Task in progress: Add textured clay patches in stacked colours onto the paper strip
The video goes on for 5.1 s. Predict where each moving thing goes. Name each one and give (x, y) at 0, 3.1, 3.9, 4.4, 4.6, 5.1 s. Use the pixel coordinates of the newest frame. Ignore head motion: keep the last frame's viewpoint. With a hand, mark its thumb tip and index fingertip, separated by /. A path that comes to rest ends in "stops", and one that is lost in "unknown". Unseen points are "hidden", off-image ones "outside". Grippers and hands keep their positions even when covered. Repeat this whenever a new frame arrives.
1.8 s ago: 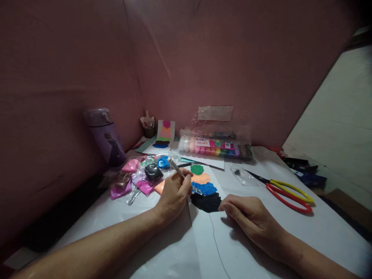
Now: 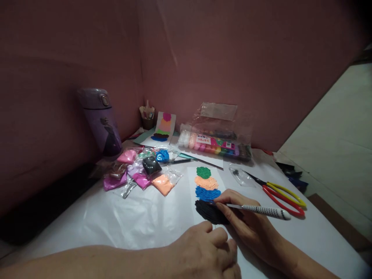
striped-handle craft tool: (251, 208) (240, 185) stops
left hand: (240, 275)/(234, 262) outside/(233, 264) outside/(233, 271) outside outside/(235, 265) (180, 147)/(179, 167)
right hand: (221, 205)/(218, 211) (242, 190)/(235, 184) (251, 186)/(243, 178) (247, 188)/(239, 184) (245, 187)/(238, 184) (250, 188)/(243, 185)

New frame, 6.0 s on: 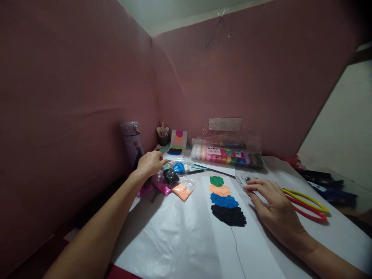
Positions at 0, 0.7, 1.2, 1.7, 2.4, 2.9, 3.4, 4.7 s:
small bag of white clay: hidden hidden (187, 166) (186, 166) (198, 155) (228, 200) (225, 205) (225, 202)
left hand: (166, 161)/(163, 162) (167, 169)/(167, 164) (185, 168)/(186, 169) (181, 164)/(180, 164) (194, 162)/(193, 160) (218, 199)/(220, 199) (215, 201)/(218, 201) (224, 221)/(220, 228)
right hand: (251, 192)/(246, 190) (249, 193)/(244, 191) (249, 193)/(244, 191) (249, 194)/(244, 193) (252, 194)/(245, 191) (253, 208)/(243, 201) (246, 215)/(238, 213) (237, 222)/(232, 228)

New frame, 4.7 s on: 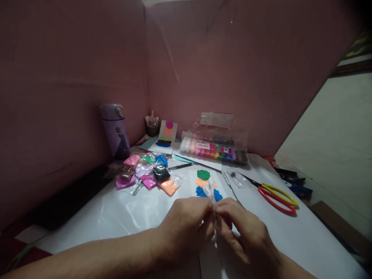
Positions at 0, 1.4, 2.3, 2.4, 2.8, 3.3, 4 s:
small bag of white clay: (211, 197) (212, 207) (208, 209) (208, 209) (210, 202) (209, 205) (211, 202)
left hand: (208, 217)/(203, 225) (210, 198)/(205, 183) (210, 192)/(204, 199) (211, 192)/(204, 200) (209, 196)/(203, 195) (212, 203)/(203, 202) (209, 193)/(203, 196)
right hand: (222, 217)/(216, 224) (225, 215)/(217, 205) (216, 213)/(207, 205) (215, 212)/(207, 206) (218, 209)/(210, 198) (214, 207)/(209, 208) (217, 206)/(213, 204)

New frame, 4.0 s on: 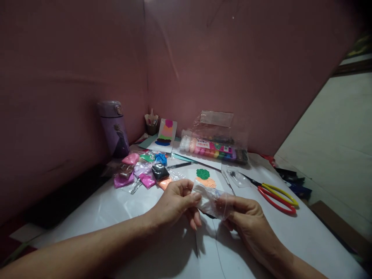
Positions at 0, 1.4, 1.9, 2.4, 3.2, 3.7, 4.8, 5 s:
small bag of white clay: (210, 201) (210, 200) (203, 199) (207, 209) (206, 211) (205, 218) (206, 213) (206, 211)
left hand: (208, 192)/(202, 195) (206, 201)/(201, 193) (208, 223)/(204, 237) (215, 240)/(210, 261) (201, 187)/(199, 203) (206, 189)/(198, 205) (204, 184)/(200, 199) (202, 182)/(199, 196)
right hand: (216, 205)/(213, 203) (215, 212)/(205, 200) (214, 225)/(199, 206) (209, 231)/(203, 225) (211, 215)/(205, 226) (206, 218)/(196, 228) (205, 218)/(189, 215) (208, 209)/(195, 221)

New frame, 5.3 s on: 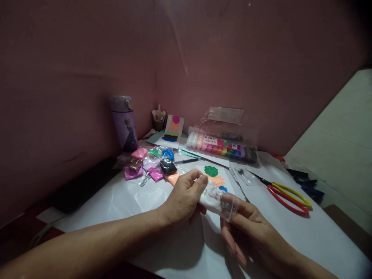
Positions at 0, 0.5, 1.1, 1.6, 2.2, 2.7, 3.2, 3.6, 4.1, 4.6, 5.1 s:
small bag of white clay: (217, 201) (217, 208) (217, 201) (217, 200) (218, 210) (217, 200) (218, 202) (218, 197) (218, 201) (218, 198) (219, 202)
left hand: (209, 174)/(206, 188) (218, 179)/(211, 193) (212, 175)/(206, 189) (211, 175)/(206, 188) (216, 182)/(210, 196) (211, 175)/(204, 189) (214, 179)/(210, 187) (213, 176)/(208, 185) (213, 180)/(210, 189) stops
right hand: (220, 207)/(207, 199) (214, 214)/(198, 210) (220, 209)/(205, 199) (221, 205)/(212, 210) (217, 220)/(202, 220) (222, 205)/(216, 210) (221, 209)/(206, 205) (223, 201)/(216, 207) (221, 213)/(210, 206) (224, 205)/(218, 210) (222, 209)/(210, 206)

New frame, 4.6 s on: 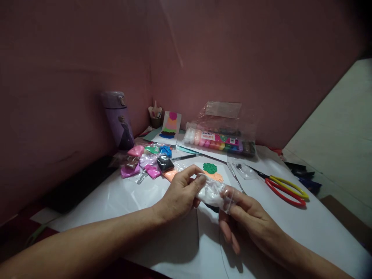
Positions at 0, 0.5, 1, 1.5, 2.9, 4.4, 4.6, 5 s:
right hand: (220, 200)/(215, 206) (218, 204)/(207, 202) (220, 197)/(215, 199) (221, 210)/(209, 207) (218, 204)/(210, 202) (217, 201)/(213, 203) (218, 201)/(210, 198) (220, 195)/(216, 201)

